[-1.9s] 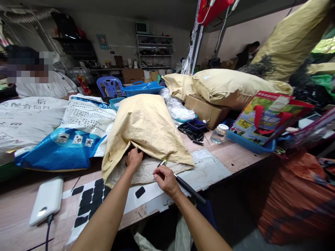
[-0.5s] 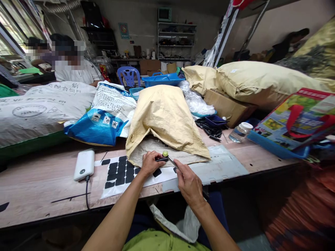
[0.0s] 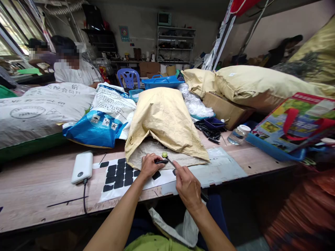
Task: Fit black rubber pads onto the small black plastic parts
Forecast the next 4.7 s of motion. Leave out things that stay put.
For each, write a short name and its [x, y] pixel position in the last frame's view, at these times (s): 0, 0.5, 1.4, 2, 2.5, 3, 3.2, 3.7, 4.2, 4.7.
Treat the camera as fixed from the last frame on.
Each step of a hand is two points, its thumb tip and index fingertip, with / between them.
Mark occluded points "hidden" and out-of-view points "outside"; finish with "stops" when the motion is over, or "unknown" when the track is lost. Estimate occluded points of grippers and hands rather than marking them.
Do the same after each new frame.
small mallet with black handle: [181, 172] [189, 168] [194, 177] stops
small black plastic part: [161, 161] [160, 159] [166, 163] stops
left hand: [164, 164]/[163, 162] [162, 162]/[161, 160] [165, 163]/[166, 164] [166, 165]/[166, 167] [165, 165]/[166, 165] stops
right hand: [179, 172]/[173, 162] [189, 169]/[183, 161] [168, 167]/[169, 163] [166, 168]/[169, 169] [166, 168]/[169, 169] [165, 168]/[169, 167] [167, 167]/[168, 166] [167, 166]/[169, 167] [167, 167]/[168, 169] [166, 168]/[169, 168]

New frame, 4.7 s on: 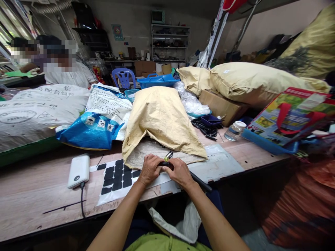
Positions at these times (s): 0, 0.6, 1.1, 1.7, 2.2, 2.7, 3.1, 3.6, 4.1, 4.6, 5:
small mallet with black handle: [192, 175] [192, 175] [192, 175] [192, 175] [192, 175] [192, 175] [192, 175] [192, 175] [187, 170] [186, 174] [184, 191]
small black plastic part: [165, 164] [165, 164] [165, 165] [166, 164] [165, 165] [173, 172] [185, 201] hidden hidden hidden hidden
small black plastic part: hidden hidden hidden hidden hidden hidden hidden hidden [158, 144] [159, 172] [160, 175]
left hand: [160, 165]/[165, 162] [162, 166]/[166, 162] [162, 166]/[167, 163] [163, 167]/[168, 163] [160, 165]/[168, 163] [159, 167]/[163, 154] [157, 165]/[162, 159] [158, 148]/[158, 148] [158, 146]/[156, 146] [157, 176]/[157, 172] [158, 178]/[159, 175]
right hand: [164, 167]/[167, 166] [166, 165]/[167, 166] [166, 166]/[168, 167] [164, 168]/[166, 166] [163, 166]/[165, 167] [171, 174]/[177, 180] [184, 207]/[185, 206] [180, 208]/[180, 207] [185, 171]/[184, 168] [187, 176]/[185, 174] [185, 192]/[181, 180]

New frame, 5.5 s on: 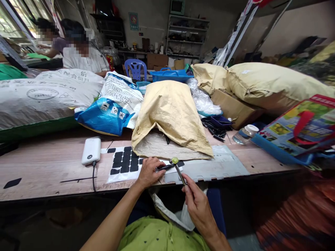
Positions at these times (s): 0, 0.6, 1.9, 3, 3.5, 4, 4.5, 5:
small mallet with black handle: [184, 183] [181, 183] [192, 175] [197, 178] stops
small black plastic part: [164, 167] [163, 168] [164, 167] [180, 192] [184, 202] [179, 201] stops
left hand: [164, 170]/[166, 166] [163, 170]/[164, 166] [164, 168]/[165, 165] [179, 197]/[180, 200] [182, 207]/[175, 214] [175, 200]/[174, 205] [175, 201]/[176, 202] [173, 201]/[174, 202]
right hand: [186, 187]/[182, 174] [183, 187]/[178, 174] [192, 180]/[190, 169] [180, 195]/[183, 196] [182, 200]/[192, 209] [179, 202]/[186, 207] [177, 204]/[187, 206] [175, 204]/[184, 209]

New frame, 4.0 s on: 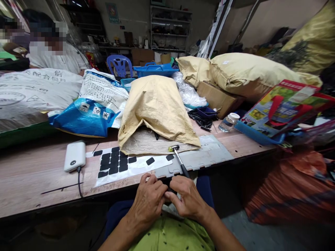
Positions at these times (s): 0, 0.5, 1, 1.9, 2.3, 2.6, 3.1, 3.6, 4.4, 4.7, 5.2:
small mallet with black handle: [183, 168] [183, 168] [183, 168] [183, 168] [183, 168] [183, 168] [183, 168] [185, 168] [177, 174] [174, 175] [178, 172]
small black plastic part: hidden hidden hidden hidden hidden hidden [153, 134] [154, 144] [157, 162] stops
left hand: [165, 192]/[165, 196] [165, 193]/[166, 193] [163, 193]/[164, 194] [163, 192]/[164, 196] [165, 194]/[164, 201] [166, 192]/[167, 197] [156, 136]/[153, 137] [154, 147]/[153, 146] [159, 164]/[158, 161] [158, 164]/[158, 161] [158, 161]/[158, 161]
right hand: [169, 193]/[175, 197] [166, 195]/[177, 195] [165, 196]/[174, 199] [168, 199]/[170, 193] [167, 199]/[170, 200] [171, 195]/[173, 198] [173, 200]/[170, 196] [184, 173]/[183, 169] [182, 181]/[178, 168] [181, 182]/[175, 169] [184, 178]/[179, 165]

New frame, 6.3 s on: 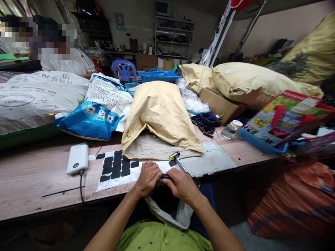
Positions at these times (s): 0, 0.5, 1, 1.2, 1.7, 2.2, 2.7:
left hand: [163, 172]/[161, 179] [163, 172]/[161, 179] [163, 173]/[165, 174] [163, 173]/[165, 173] [163, 173]/[164, 176] [164, 174]/[162, 181] [162, 170]/[159, 177]
right hand: [166, 180]/[167, 180] [165, 179]/[167, 180] [166, 178]/[169, 182] [167, 176]/[167, 178] [165, 179]/[168, 180] [166, 183]/[170, 186] [174, 211]/[176, 207]

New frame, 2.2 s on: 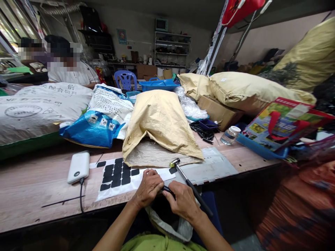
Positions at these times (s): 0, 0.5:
right hand: [167, 191]/[171, 194] [176, 222]/[177, 217]

